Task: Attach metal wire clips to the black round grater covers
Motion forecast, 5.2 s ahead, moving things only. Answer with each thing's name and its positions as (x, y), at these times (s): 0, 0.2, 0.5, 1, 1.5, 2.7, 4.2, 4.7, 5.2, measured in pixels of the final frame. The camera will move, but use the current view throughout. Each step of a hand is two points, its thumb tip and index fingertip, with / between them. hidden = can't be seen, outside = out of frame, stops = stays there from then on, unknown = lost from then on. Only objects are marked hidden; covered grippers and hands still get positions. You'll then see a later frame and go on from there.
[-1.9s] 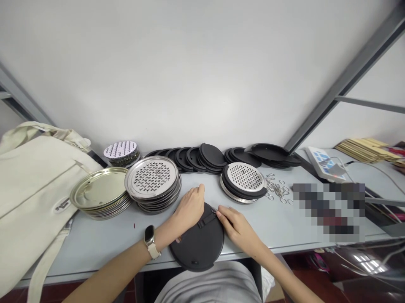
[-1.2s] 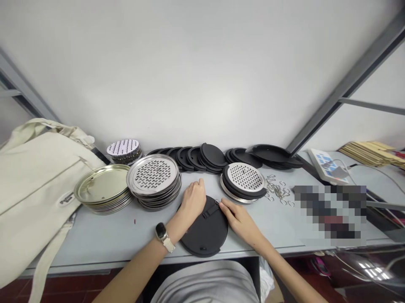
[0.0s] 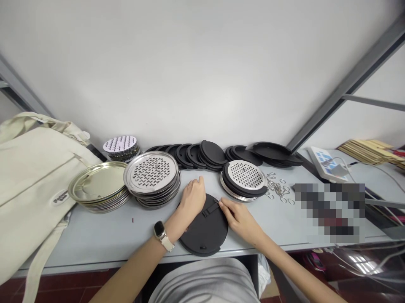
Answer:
metal wire clip: (217, 200) (219, 201) (219, 201) (218, 201) (218, 200) (218, 203) (223, 209) (221, 203) (219, 201)
right hand: (220, 202)/(227, 214) (221, 203)/(225, 214) (222, 204)/(225, 214) (221, 202)/(227, 214) (221, 203)/(228, 216) (221, 206)/(228, 217) (225, 217)/(235, 225) (223, 209)/(229, 218) (222, 206)/(228, 216)

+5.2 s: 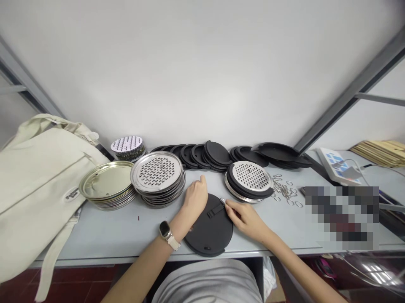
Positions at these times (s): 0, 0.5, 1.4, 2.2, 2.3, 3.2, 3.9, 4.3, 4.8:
metal wire clip: (224, 202) (224, 203) (224, 203) (223, 203) (223, 203) (228, 201) (224, 199) (220, 195) (217, 196)
left hand: (198, 186)/(202, 183) (198, 186)/(202, 183) (198, 186)/(202, 183) (198, 186)/(202, 183) (198, 186)/(202, 183) (229, 200)/(232, 204) (219, 196)/(223, 201) (215, 192)/(219, 195) (214, 190)/(218, 193)
right hand: (226, 207)/(233, 217) (226, 207)/(236, 218) (226, 211)/(236, 219) (226, 209)/(236, 218) (226, 209)/(236, 218) (226, 208)/(231, 218) (222, 215)/(231, 200) (226, 204)/(229, 195) (225, 201)/(226, 196)

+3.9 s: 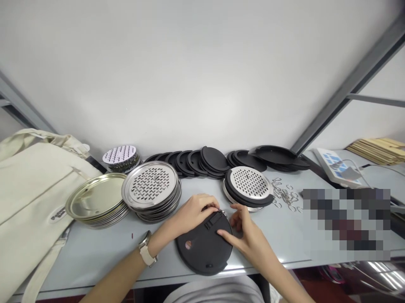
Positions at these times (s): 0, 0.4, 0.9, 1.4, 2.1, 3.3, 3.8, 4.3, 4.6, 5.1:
black round grater cover: (204, 241) (211, 243) (213, 245) (213, 241) stops
metal wire clip: (223, 211) (219, 206) (215, 207) stops
left hand: (217, 208)/(221, 213) (213, 204)/(217, 207) (211, 201)/(216, 204) (208, 203)/(213, 207) stops
right hand: (221, 228)/(231, 211) (225, 216)/(228, 205) (224, 212)/(224, 207) (223, 211)/(218, 209) (221, 213)/(214, 213) (220, 210)/(215, 214) (221, 210)/(215, 213) (224, 210)/(217, 211) (223, 211)/(214, 208) (221, 211)/(216, 210)

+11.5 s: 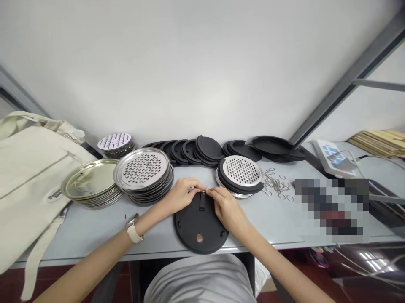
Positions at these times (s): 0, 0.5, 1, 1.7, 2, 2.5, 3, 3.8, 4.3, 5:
left hand: (200, 189)/(207, 193) (197, 187)/(202, 186) (198, 186)/(203, 188) (202, 186)/(205, 187) (197, 185)/(200, 187) (198, 186)/(201, 189) (199, 185)/(201, 186) (194, 187)/(199, 190) stops
right hand: (215, 196)/(203, 194) (207, 191)/(204, 191) (222, 191)/(212, 187) (220, 193)/(213, 187) (212, 186)/(212, 188) (217, 182)/(222, 206) (209, 192)/(207, 178) (207, 191)/(198, 190) (208, 191)/(200, 194) (213, 190)/(201, 194)

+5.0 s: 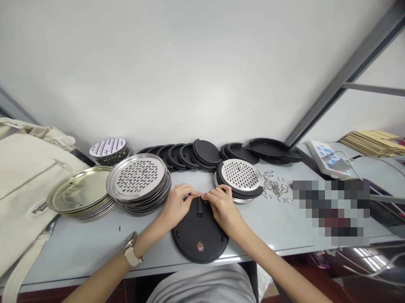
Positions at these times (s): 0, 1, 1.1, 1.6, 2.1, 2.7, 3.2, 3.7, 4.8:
right hand: (212, 196)/(200, 201) (213, 197)/(202, 192) (213, 199)/(201, 188) (215, 201)/(200, 201) (212, 199)/(202, 203) (210, 196)/(201, 198) (208, 197)/(202, 202) stops

